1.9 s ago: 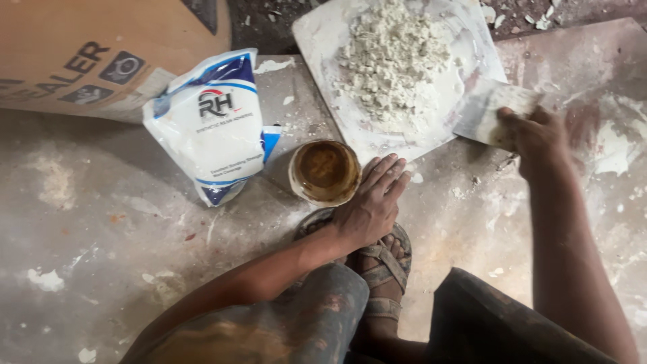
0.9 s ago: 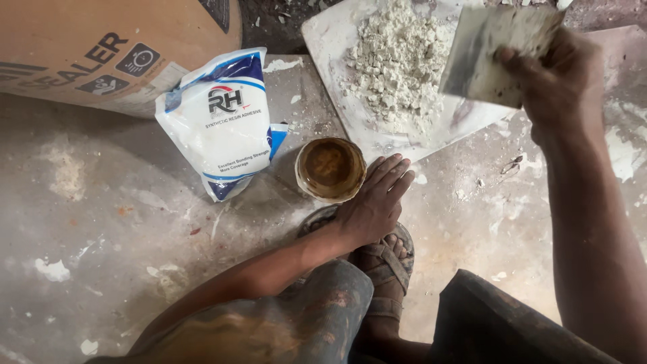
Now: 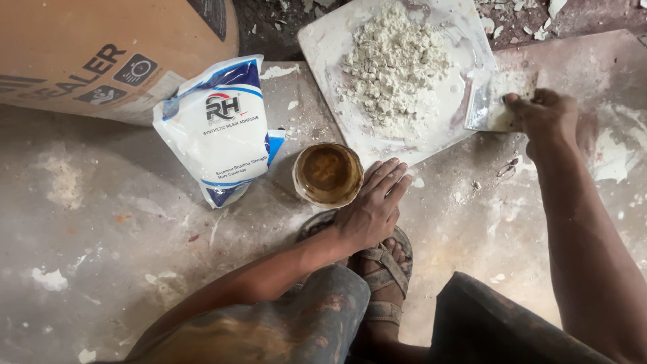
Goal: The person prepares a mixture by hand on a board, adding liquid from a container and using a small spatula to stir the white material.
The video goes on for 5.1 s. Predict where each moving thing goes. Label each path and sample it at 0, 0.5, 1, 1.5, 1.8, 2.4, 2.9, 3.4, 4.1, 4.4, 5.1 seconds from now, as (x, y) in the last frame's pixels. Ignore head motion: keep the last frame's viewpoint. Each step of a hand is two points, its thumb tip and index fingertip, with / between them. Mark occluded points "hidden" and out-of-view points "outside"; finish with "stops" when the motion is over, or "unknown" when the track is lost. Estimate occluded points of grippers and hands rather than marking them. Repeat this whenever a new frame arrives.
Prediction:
flat metal putty scraper: (501, 101) (479, 81) (490, 40) (503, 35) (486, 134) (473, 112) (492, 63) (551, 17) (481, 121) (482, 148) (489, 114)
right hand: (511, 102)/(530, 100) (487, 77)/(500, 75) (521, 22)/(523, 4) (539, 23)/(542, 32) (497, 132)/(499, 135) (483, 109)/(489, 115) (508, 64)/(511, 71) (585, 16)/(567, 20) (493, 123)/(482, 114) (500, 153)/(481, 151) (496, 119)/(506, 123)

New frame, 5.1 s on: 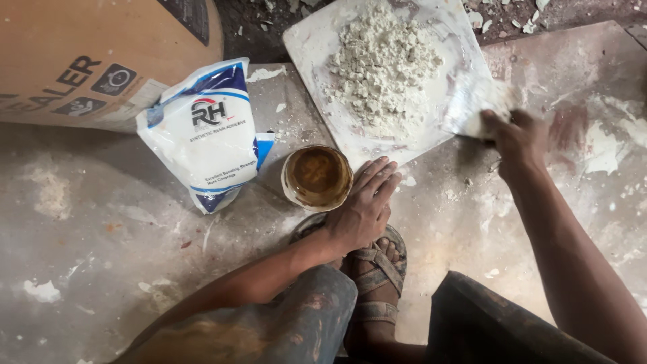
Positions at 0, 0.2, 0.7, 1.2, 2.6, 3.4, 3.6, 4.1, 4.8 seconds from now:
flat metal putty scraper: (479, 108) (459, 86) (482, 48) (505, 2) (491, 59) (501, 77) (492, 61) (483, 34) outside
right hand: (486, 114)/(496, 117) (461, 90)/(468, 94) (493, 60)/(496, 62) (534, 12)/outside (497, 77)/(500, 74) (513, 82)/(524, 79) (503, 66)/(512, 59) (504, 33)/(502, 38) (544, 16)/(549, 22)

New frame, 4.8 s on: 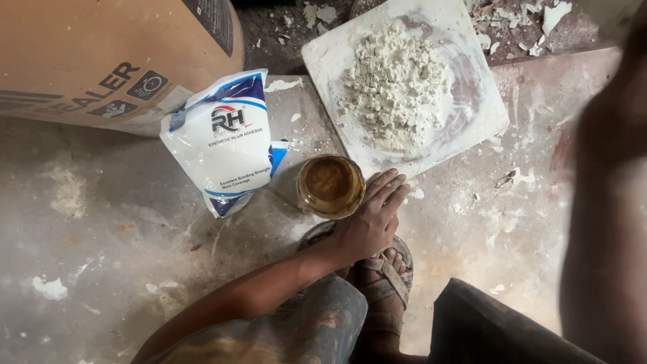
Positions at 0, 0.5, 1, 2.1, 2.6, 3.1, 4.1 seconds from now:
flat metal putty scraper: (615, 16) (524, 81) (514, 117) (472, 121) (452, 109) (480, 60) (462, 119)
left hand: (393, 214)/(405, 187) (396, 219)/(410, 191) stops
right hand: (555, 46)/(559, 52) (538, 94)/(543, 93) (533, 130)/(534, 130) (496, 121)/(495, 126) (450, 112)/(448, 115) (486, 71)/(484, 78) (460, 124)/(464, 142)

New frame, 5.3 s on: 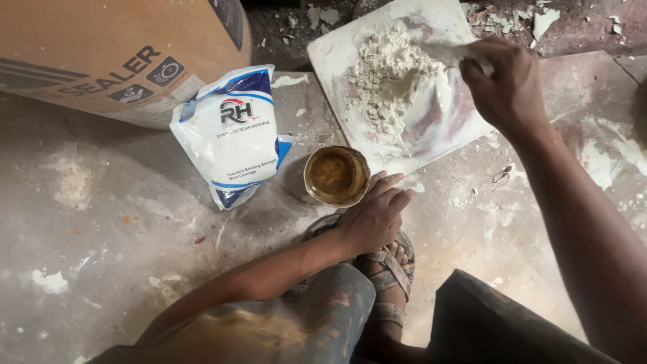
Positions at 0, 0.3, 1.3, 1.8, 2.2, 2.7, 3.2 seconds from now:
flat metal putty scraper: (452, 54) (442, 102) (498, 125) (486, 134) (486, 132) (487, 132) (489, 128)
small round cup of brown liquid: (337, 176) (337, 176) (337, 176) (337, 176) (332, 179) (344, 134) (329, 138)
left hand: (396, 212)/(410, 192) (396, 213)/(411, 191) (383, 232)/(403, 216) (335, 212)/(321, 187) (334, 210)/(318, 182) (343, 174)/(320, 128) (336, 172)/(311, 140)
right hand: (471, 57)/(465, 58) (466, 104)/(446, 100) (512, 130)/(511, 120) (497, 142)/(517, 125) (493, 140)/(520, 124) (487, 138)/(524, 123) (464, 139)/(478, 120)

